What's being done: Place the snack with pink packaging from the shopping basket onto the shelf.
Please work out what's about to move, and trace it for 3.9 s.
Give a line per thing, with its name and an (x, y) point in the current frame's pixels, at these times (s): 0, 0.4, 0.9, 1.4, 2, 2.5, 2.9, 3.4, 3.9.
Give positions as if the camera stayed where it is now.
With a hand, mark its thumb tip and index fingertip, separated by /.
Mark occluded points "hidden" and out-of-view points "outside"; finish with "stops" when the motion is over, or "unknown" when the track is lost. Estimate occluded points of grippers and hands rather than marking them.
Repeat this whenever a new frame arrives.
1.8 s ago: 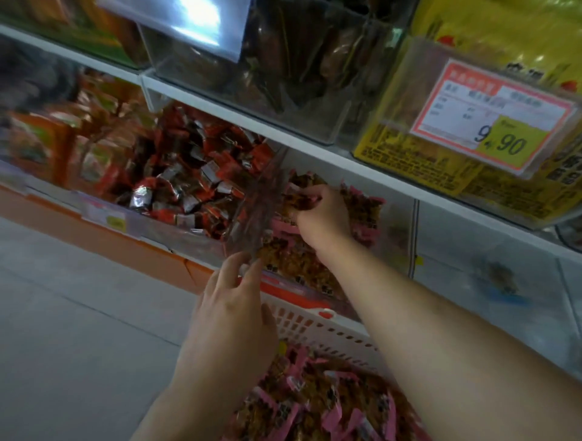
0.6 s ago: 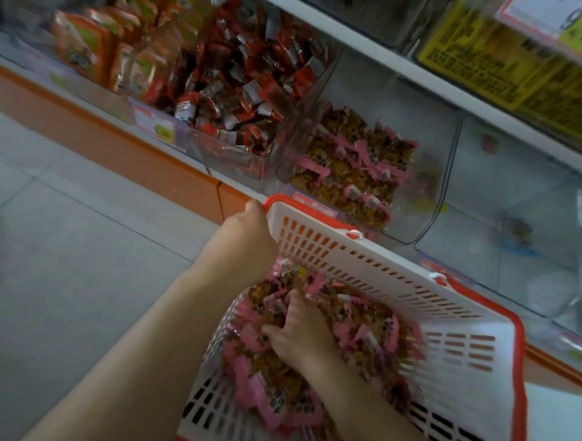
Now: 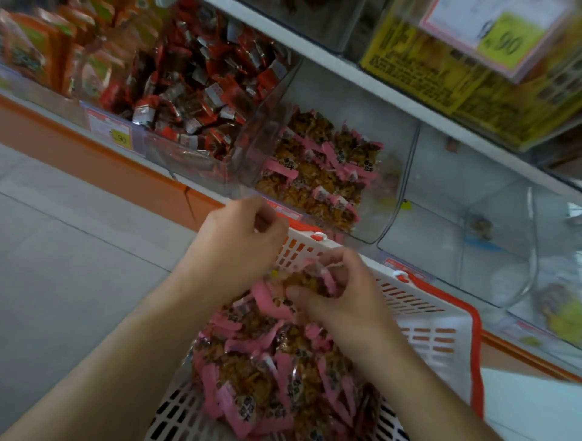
pink-edged snack packet: (296, 289) (369, 254) (373, 228) (346, 179) (318, 161) stops
pink-edged snack packet: hidden hidden hidden hidden hidden hidden (310, 303) (336, 295) (360, 244)
left hand: (286, 216)/(282, 226) (358, 281)/(352, 270) (370, 279)/(372, 252) (294, 226)/(292, 176) (288, 223)/(278, 178) (252, 223)/(259, 186) (250, 253)/(244, 196) (334, 269)/(321, 246) (340, 230)/(328, 200)
right hand: (283, 286)/(314, 262) (371, 246)/(395, 230) (373, 248)/(395, 221) (338, 196)/(357, 160) (322, 178)/(324, 139) (346, 224)/(345, 216) (299, 311)/(312, 287) (335, 296)/(336, 275) (360, 265)/(376, 234)

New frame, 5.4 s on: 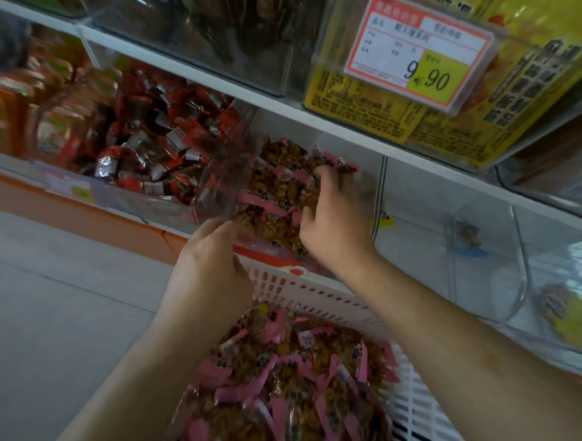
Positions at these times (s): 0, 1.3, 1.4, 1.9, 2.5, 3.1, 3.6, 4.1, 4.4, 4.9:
pink-edged snack packet: hidden (323, 313) (321, 301) (306, 277) (327, 289) (336, 204) (330, 206) (331, 212) stops
left hand: (228, 256)/(251, 232) (321, 301)/(324, 297) (311, 298)/(320, 283) (301, 255)/(323, 264) (322, 273)/(316, 248) (338, 225)/(348, 193) (329, 223)/(338, 188) (318, 219)/(335, 191) (213, 298)/(215, 248) (209, 321)/(184, 290)
right hand: (305, 209)/(315, 172) (333, 303)/(315, 301) (343, 291)/(323, 290) (307, 335)/(314, 271) (348, 289)/(351, 297) (379, 301)/(384, 270) (379, 290)/(381, 264) (383, 296)/(381, 273) (385, 320)/(367, 325) (307, 380)/(315, 338)

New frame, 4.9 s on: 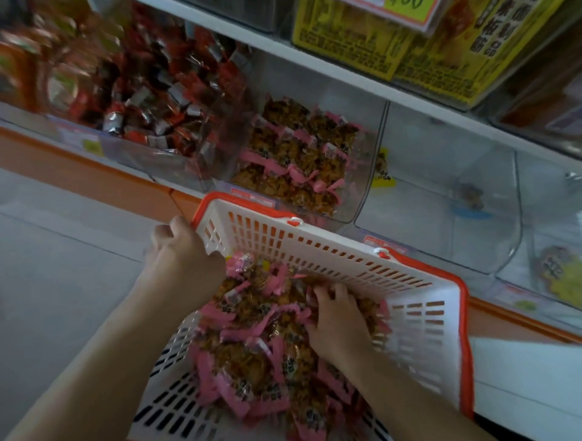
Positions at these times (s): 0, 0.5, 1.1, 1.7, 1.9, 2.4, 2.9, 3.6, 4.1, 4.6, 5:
pink-edged snack packet: (323, 300) (298, 287) (317, 233) (317, 223) (312, 224) (305, 193) (250, 170) stops
pink-edged snack packet: hidden hidden hidden hidden hidden hidden hidden hidden (250, 269) (295, 288) (305, 233)
left hand: (213, 258)/(190, 233) (275, 232)/(275, 239) (304, 199)/(321, 220) (294, 210)/(311, 211) (290, 208)/(307, 209) (239, 196)/(243, 181) (231, 212)/(211, 194) (191, 229)/(194, 220) (198, 228)/(198, 221) (207, 201)/(215, 197) (295, 215)/(304, 222)
right hand: (305, 321)/(314, 287) (295, 263)/(283, 263) (335, 228)/(325, 208) (332, 240)/(340, 201) (322, 250)/(327, 196) (303, 220)/(314, 169) (238, 185)/(248, 161) (254, 275)/(245, 268) (246, 273)/(253, 267) (292, 272)/(295, 263) (315, 254)/(306, 243)

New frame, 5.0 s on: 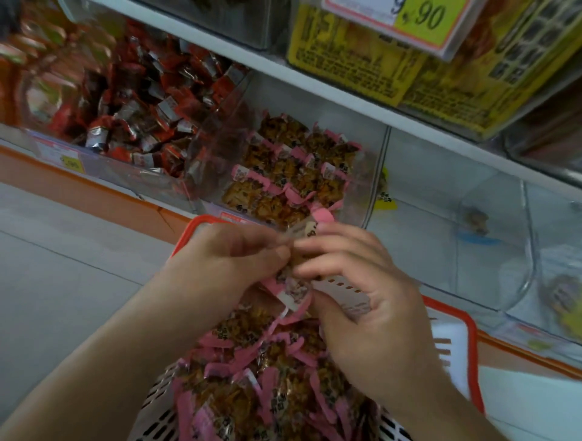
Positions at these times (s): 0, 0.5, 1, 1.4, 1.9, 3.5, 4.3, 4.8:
pink-edged snack packet: (300, 264) (319, 279) (292, 287) (287, 188) (270, 202) stops
pink-edged snack packet: hidden hidden hidden hidden hidden (222, 317) (283, 258) (300, 270)
left hand: (289, 247)/(300, 254) (312, 260)/(321, 247) (296, 257)/(289, 242) (214, 211)/(220, 208) (210, 220)/(220, 215) (193, 254)/(185, 239) (270, 257)/(282, 254) (290, 245)/(307, 245)
right hand: (311, 291)/(301, 281) (339, 261)/(337, 221) (299, 300)/(300, 256) (289, 194)/(298, 165) (273, 213)/(273, 186) (206, 321)/(203, 314) (301, 293)/(301, 251) (304, 280)/(315, 246)

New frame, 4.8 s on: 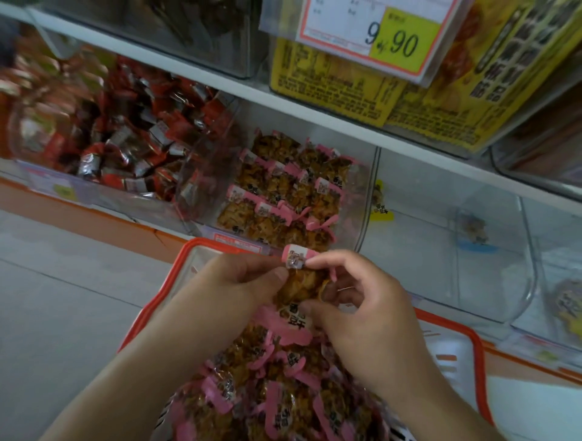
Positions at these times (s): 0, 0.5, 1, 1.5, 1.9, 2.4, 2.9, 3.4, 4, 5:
pink-edged snack packet: (296, 293) (298, 229) (293, 229) stops
pink-edged snack packet: hidden hidden hidden hidden (254, 328) (291, 332) (287, 267) (321, 232) stops
left hand: (284, 267)/(301, 267) (236, 251)/(248, 243) (223, 250)/(238, 248) (167, 289)/(180, 268) (173, 274)/(171, 249) (295, 328)/(301, 291) (278, 268)/(274, 223) (313, 230)/(308, 233) (324, 212)/(305, 216) (196, 264)/(192, 236)
right hand: (300, 304)/(309, 268) (310, 222)/(299, 215) (296, 227)/(297, 209) (252, 342)/(258, 292) (250, 341)/(247, 318) (297, 304)/(302, 274) (369, 285)/(367, 284) (376, 286)/(376, 281) (394, 282)/(390, 251) (289, 331)/(284, 317)

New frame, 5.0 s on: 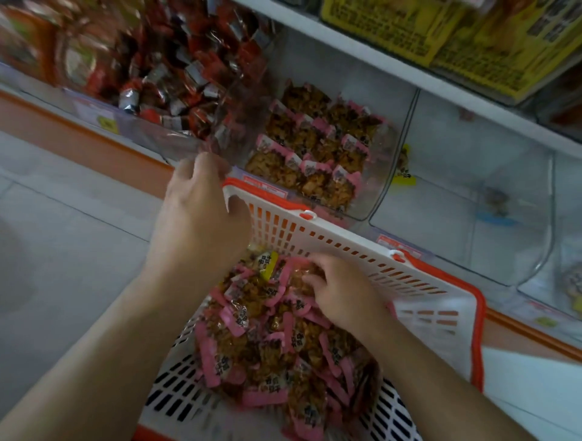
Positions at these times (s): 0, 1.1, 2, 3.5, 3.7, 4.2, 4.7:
pink-edged snack packet: (302, 280) (322, 202) (304, 104) (302, 94) stops
pink-edged snack packet: hidden hidden hidden hidden (255, 283) (268, 262) (311, 215)
left hand: (232, 195)/(228, 170) (297, 195)/(321, 184) (244, 209)/(206, 173) (191, 233)/(201, 216) (194, 238)/(205, 217) (199, 186)/(211, 183) (292, 201)/(304, 214)
right hand: (305, 272)/(301, 261) (336, 203)/(334, 228) (274, 112)/(308, 82) (275, 269)/(266, 257) (242, 291)/(257, 262) (262, 272)/(256, 255) (327, 257)/(309, 207)

